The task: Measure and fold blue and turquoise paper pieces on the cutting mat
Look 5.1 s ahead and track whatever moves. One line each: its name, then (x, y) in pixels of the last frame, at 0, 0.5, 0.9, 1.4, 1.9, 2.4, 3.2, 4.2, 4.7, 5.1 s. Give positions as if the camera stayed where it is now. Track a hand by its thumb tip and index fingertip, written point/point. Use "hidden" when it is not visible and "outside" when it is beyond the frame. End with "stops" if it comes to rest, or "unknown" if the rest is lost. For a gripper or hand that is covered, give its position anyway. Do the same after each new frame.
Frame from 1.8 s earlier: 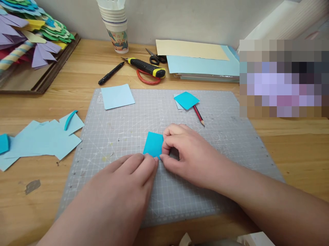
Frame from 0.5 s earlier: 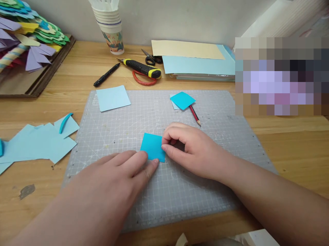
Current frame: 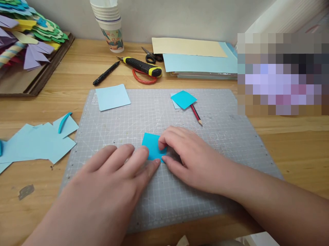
small turquoise paper square: (154, 146) (153, 148) (159, 154) (159, 162) (161, 165) (163, 165) (161, 183) (162, 162) (168, 178) (164, 167)
left hand: (130, 190)/(156, 168) (126, 161)/(135, 166) (148, 160)/(159, 152) (154, 157)/(155, 163) (157, 163)/(159, 168) (155, 163)/(155, 170) (156, 162)/(157, 170) (151, 144)/(148, 145) (163, 161)/(157, 155) (158, 160)/(161, 165)
right hand: (167, 156)/(162, 153) (166, 159)/(168, 161) (167, 160)/(175, 164) (171, 159)/(171, 161) (174, 160)/(172, 166) (179, 156)/(179, 165) (166, 165)/(175, 171) (179, 147)/(173, 165) (165, 167)/(173, 162) (166, 176)/(172, 160)

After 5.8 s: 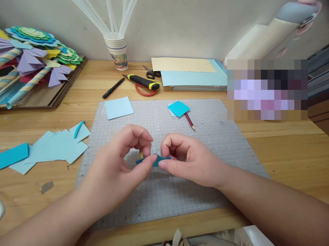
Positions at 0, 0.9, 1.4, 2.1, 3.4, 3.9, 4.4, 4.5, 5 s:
small turquoise paper square: (156, 161) (154, 180) (153, 177) (155, 177) (150, 161) (151, 158) (153, 150) stops
thin turquoise paper strip: hidden hidden hidden (167, 168) (172, 149) (176, 149) (174, 142) stops
left hand: (153, 154)/(150, 146) (165, 160)/(159, 177) (164, 157)/(161, 173) (163, 155)/(163, 169) (156, 144)/(144, 155) (153, 143)/(150, 156) (152, 142)/(148, 159) (152, 143)/(146, 161) (150, 142)/(144, 158)
right hand: (158, 168)/(167, 159) (161, 162)/(171, 169) (162, 158)/(168, 165) (163, 158)/(168, 168) (167, 156)/(174, 168) (171, 152)/(174, 164) (171, 153)/(174, 163) (172, 153)/(175, 163) (169, 149)/(175, 160)

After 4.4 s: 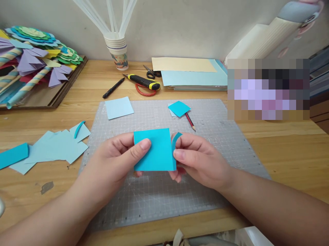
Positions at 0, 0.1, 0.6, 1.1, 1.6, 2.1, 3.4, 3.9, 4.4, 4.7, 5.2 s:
small turquoise paper square: (153, 150) (152, 150) (152, 149) (150, 147) (152, 142) (149, 139) (152, 149) (154, 152) (154, 152) (158, 150) (167, 112)
thin turquoise paper strip: (175, 142) (175, 143) (173, 141) (174, 140) (177, 140) (176, 134) (161, 151) (140, 143) (55, 139) stops
red pencil: (190, 120) (190, 120) (190, 120) (190, 120) (190, 120) (190, 120) (190, 120) (190, 120) (190, 120) (196, 115) (203, 110)
left hand: (153, 143)/(149, 160) (153, 143)/(146, 161) (150, 142)/(144, 158) (148, 140)/(142, 158) (150, 144)/(146, 160) (146, 141)/(142, 159) (158, 147)/(151, 144) (141, 134)/(133, 144) (63, 127)/(56, 114) (162, 157)/(150, 138) (171, 116)/(165, 112)
right hand: (172, 153)/(175, 163) (172, 153)/(175, 163) (170, 149)/(176, 161) (169, 150)/(172, 164) (170, 148)/(178, 158) (171, 149)/(179, 160) (162, 157)/(171, 163) (170, 144)/(176, 153) (169, 140)/(175, 148) (188, 118)/(188, 128) (189, 112)/(193, 107)

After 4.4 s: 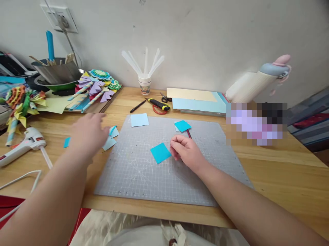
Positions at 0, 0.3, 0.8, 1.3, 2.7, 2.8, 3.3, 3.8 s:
small turquoise paper square: (160, 152) (163, 152) (174, 126) (184, 126) (170, 131) (170, 131) (171, 125) (173, 127)
red pencil: (189, 134) (193, 132) (197, 130) stops
left hand: (112, 125)/(108, 118) (166, 157)/(159, 143) (176, 129)/(172, 126) (186, 123)/(182, 120) (167, 137)/(167, 123) (168, 137)/(167, 123) (167, 124)/(165, 128) (167, 130)/(165, 128)
right hand: (171, 143)/(175, 149) (186, 130)/(185, 137) (190, 129)/(194, 125) (201, 130)/(200, 127) (173, 134)/(170, 132) (174, 133)/(171, 133) (186, 129)/(178, 124) (177, 132)/(175, 133)

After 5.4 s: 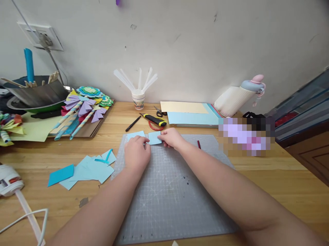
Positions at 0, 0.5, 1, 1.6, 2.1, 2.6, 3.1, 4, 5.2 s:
small light blue paper square: (155, 138) hidden hidden (136, 140) (146, 139) (156, 137) (157, 127) (142, 125) (142, 125)
large light blue paper sheet: (193, 119) (193, 119) (193, 119) (193, 119) (193, 119) (193, 119) (193, 119) (193, 119) (208, 115)
left hand: (151, 143)/(148, 140) (159, 154)/(159, 149) (165, 160)/(165, 157) (180, 184)/(181, 184) (180, 180)/(177, 183) (180, 178)/(178, 181) (179, 178)/(180, 180) (180, 178)/(181, 180) (184, 125)/(181, 119)

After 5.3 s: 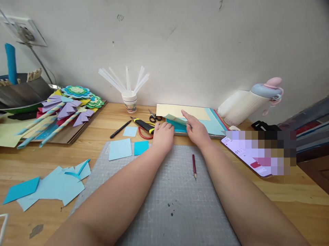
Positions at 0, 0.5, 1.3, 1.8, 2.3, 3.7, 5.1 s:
red pencil: (194, 165) (194, 165) (194, 165) (194, 165) (194, 165) (190, 156) (215, 223)
large turquoise paper sheet: (176, 126) (176, 126) (180, 120) (180, 125) hidden hidden outside
large light blue paper sheet: (206, 125) (211, 126) (210, 126) (210, 126) (213, 124) (191, 128) (191, 128)
light green paper sheet: (176, 118) (180, 114) (176, 109) (178, 112) (185, 111) hidden hidden
left hand: (178, 134)/(175, 127) (176, 133)/(175, 127) (168, 124)/(168, 119) (176, 116)/(173, 116) unknown
right hand: (189, 126)/(182, 111) (194, 122)/(192, 111) (187, 123)/(186, 126) (187, 127)/(181, 122) (196, 124)/(188, 116) (187, 157)/(188, 151) (187, 214)/(211, 212)

